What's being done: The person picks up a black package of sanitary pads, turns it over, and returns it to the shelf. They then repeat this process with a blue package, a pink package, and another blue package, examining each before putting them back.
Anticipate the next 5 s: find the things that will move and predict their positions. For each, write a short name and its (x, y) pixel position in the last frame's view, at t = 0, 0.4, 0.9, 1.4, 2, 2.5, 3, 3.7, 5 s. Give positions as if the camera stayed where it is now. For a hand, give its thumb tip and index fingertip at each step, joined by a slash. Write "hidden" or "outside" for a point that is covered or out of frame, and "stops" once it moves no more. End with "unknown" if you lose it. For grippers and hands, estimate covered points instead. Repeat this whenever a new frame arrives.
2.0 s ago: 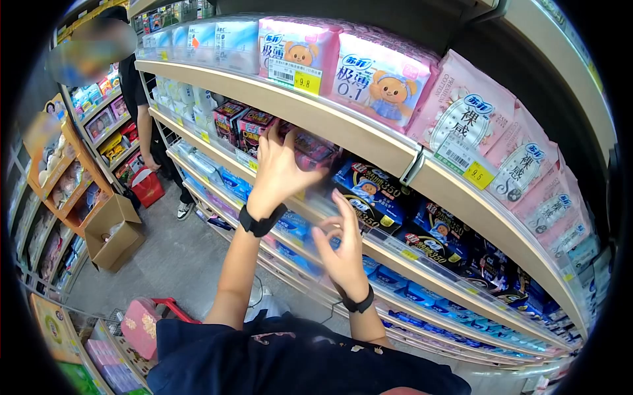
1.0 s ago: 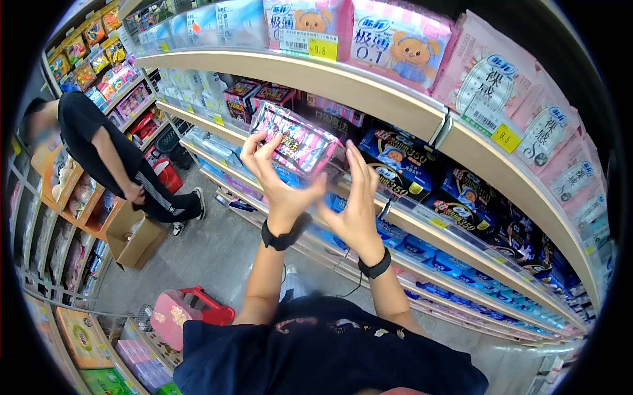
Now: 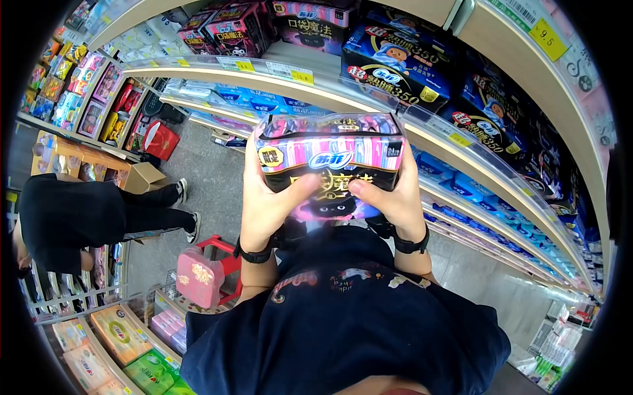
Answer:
black and pink sanitary pad package: (329, 166) (339, 170) (346, 200) (347, 171) (350, 170) (351, 169) (342, 175) (352, 169) (366, 182)
left hand: (319, 175)/(277, 120) (327, 203)/(276, 130) (327, 207)/(306, 165) (329, 219)/(272, 105) (334, 212)/(294, 103) (329, 202)/(301, 108) (307, 163)/(311, 122) (341, 176)/(314, 133) (353, 203)/(332, 145)
right hand: (346, 186)/(377, 116) (345, 208)/(385, 124) (400, 215)/(386, 114) (374, 209)/(410, 108) (375, 213)/(408, 106) (384, 201)/(405, 108) (369, 225)/(386, 133) (365, 178)/(379, 137) (369, 206)/(397, 151)

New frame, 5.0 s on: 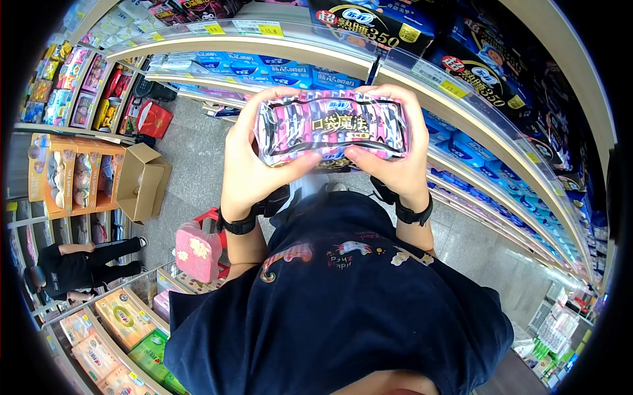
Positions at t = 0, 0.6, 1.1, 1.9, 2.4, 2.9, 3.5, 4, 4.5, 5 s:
black and pink sanitary pad package: (332, 129) (387, 138) (426, 152) (343, 179) (304, 191) (272, 216) (146, 78) outside outside outside
left hand: (319, 154)/(291, 90) (366, 155)/(351, 84) (387, 110)/(399, 74) (307, 111)/(360, 136) (277, 142)/(328, 112) (215, 224)/(259, 162) (166, 82)/(134, 39) (200, 3)/outside (230, 3)/outside (443, 173)/(468, 159)
right hand: (339, 157)/(370, 91) (389, 148)/(426, 93) (405, 243)/(494, 150) (299, 205)/(433, 209) (303, 215)/(394, 231) (336, 247)/(354, 211) (201, 117)/(223, 54) (246, 14)/outside (250, 27)/outside (481, 170)/(507, 172)

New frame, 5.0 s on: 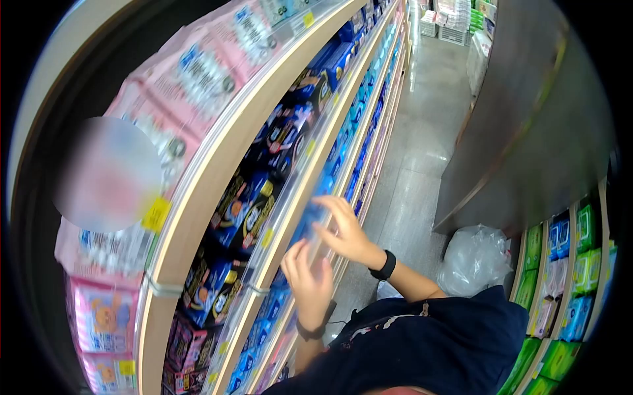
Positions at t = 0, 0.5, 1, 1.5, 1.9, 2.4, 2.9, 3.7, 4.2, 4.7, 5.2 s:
large dark blue sanitary pad package: (336, 62) (336, 62) (340, 60) (345, 54) (375, 48) (409, 53) (428, 45) (423, 58) (435, 54) (424, 51) (433, 50)
left hand: (322, 258)/(309, 242) (372, 133)/(361, 118) (354, 84)/(338, 64) (346, 73)/(320, 72) (358, 60)/(339, 62) (408, 60)/(380, 42) (409, 41)/(393, 45) (402, 54)/(396, 56) (425, 78)/(420, 73) (416, 56)/(408, 53) (397, 46)/(402, 51)
right hand: (318, 224)/(317, 198) (345, 63)/(340, 44) (343, 67)/(329, 56) (350, 56)/(337, 47) (391, 44)/(394, 27) (430, 51)/(429, 51) (447, 47)/(452, 45) (444, 62)/(441, 60) (434, 52)/(435, 47) (446, 57)/(442, 47) (449, 55)/(451, 45)

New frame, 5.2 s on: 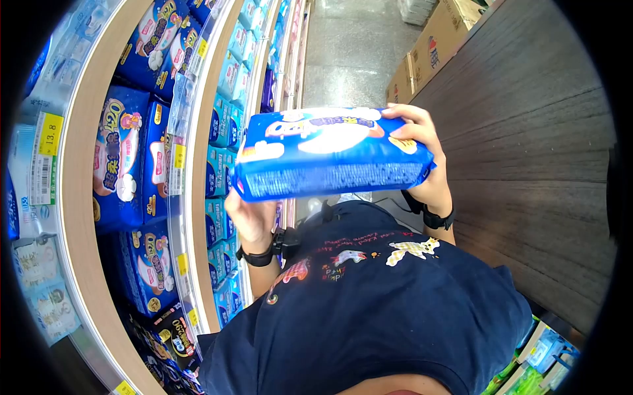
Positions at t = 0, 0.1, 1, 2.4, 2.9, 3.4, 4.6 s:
large dark blue sanitary pad package: (332, 152) (334, 155) (315, 164) (171, 267) (157, 265) stops
left hand: (226, 184)/(251, 145) (220, 201)/(245, 144) (274, 173)/(255, 143) (180, 314)/(167, 349) (175, 309)/(156, 341) (182, 308)/(161, 336) (225, 309)/(220, 324)
right hand: (380, 163)/(392, 131) (379, 162)/(394, 139) (355, 164)/(329, 115) (175, 241)/(140, 222) (164, 243)/(133, 232) (155, 246)/(138, 245) (245, 288)/(218, 283)

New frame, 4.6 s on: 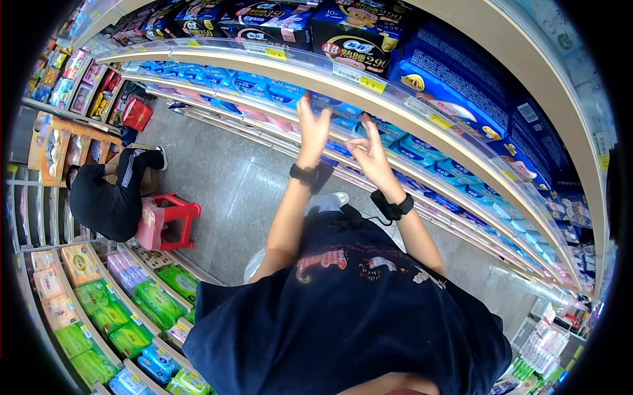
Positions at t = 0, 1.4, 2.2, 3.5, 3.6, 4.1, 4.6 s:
small light blue sanitary pad package: (335, 111) (336, 150) (360, 177) (373, 185) (371, 187) (351, 172) (329, 190)
left hand: (328, 105)/(309, 88) (315, 143)/(308, 127) (333, 166)/(332, 155) (337, 196)/(344, 157) (348, 231)/(355, 151) (336, 206)/(316, 146) (324, 177)/(324, 147)
right hand: (350, 145)/(364, 116) (364, 164)/(371, 139) (392, 173)/(399, 140) (389, 220)/(410, 164) (384, 222)/(407, 166) (370, 222)/(423, 149) (371, 233)/(397, 159)

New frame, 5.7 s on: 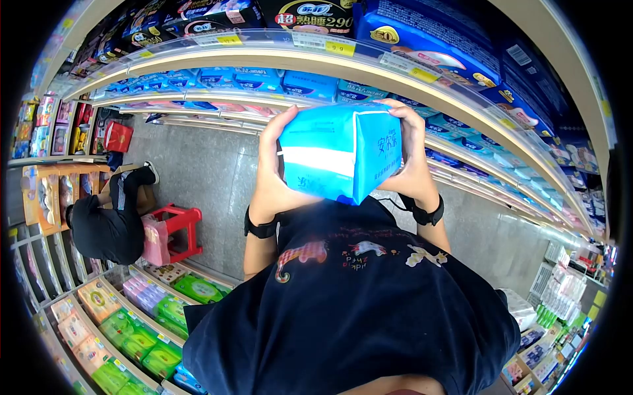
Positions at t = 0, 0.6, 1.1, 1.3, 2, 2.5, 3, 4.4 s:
small light blue sanitary pad package: (340, 152) (321, 115) (352, 138) (343, 143) (315, 127) (347, 148) (308, 100) hidden
left hand: (335, 191)/(286, 105) (353, 173)/(322, 117) (337, 162)/(324, 104) (332, 158)/(334, 106) (329, 169)/(270, 112) (339, 173)/(321, 131) (290, 116)/(296, 75) (284, 83)/(270, 66)
right hand: (363, 179)/(390, 107) (330, 182)/(346, 178) (363, 171)/(397, 102) (361, 164)/(370, 106) (333, 204)/(339, 169) (355, 169)/(378, 124) (326, 127)/(345, 93) (298, 139)/(304, 134)

